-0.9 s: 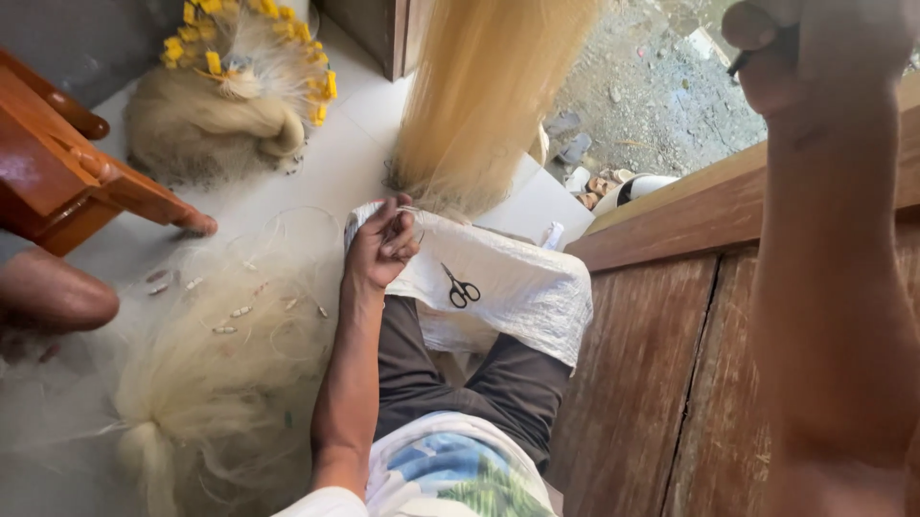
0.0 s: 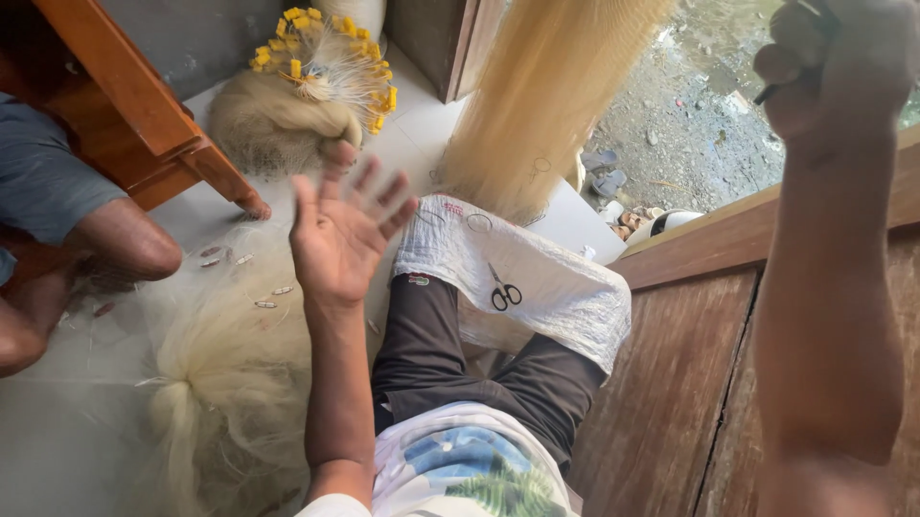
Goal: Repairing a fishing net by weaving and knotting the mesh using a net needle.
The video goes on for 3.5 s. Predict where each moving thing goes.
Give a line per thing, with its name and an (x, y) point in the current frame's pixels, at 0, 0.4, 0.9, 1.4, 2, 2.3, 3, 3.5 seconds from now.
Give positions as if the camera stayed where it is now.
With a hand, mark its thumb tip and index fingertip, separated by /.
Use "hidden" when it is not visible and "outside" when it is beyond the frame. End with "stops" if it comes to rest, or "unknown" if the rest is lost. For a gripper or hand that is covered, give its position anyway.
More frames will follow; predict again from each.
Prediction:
dark net needle: (798, 65) (753, 112) hidden hidden hidden hidden hidden hidden
fine translucent fishing net: (539, 108) (563, 113) (565, 143) (605, 157) (580, 136) (552, 94) (562, 96) (587, 80)
left hand: (311, 191)/(354, 170) (416, 224)/(431, 236) (437, 263)/(428, 273) (477, 193)/(470, 212) (478, 152)/(469, 167) (427, 120)/(421, 134) (419, 169)/(420, 190) (352, 314)/(369, 317)
right hand: outside/(844, 5) (801, 46)/(800, 61) (612, 89)/(615, 77) unknown

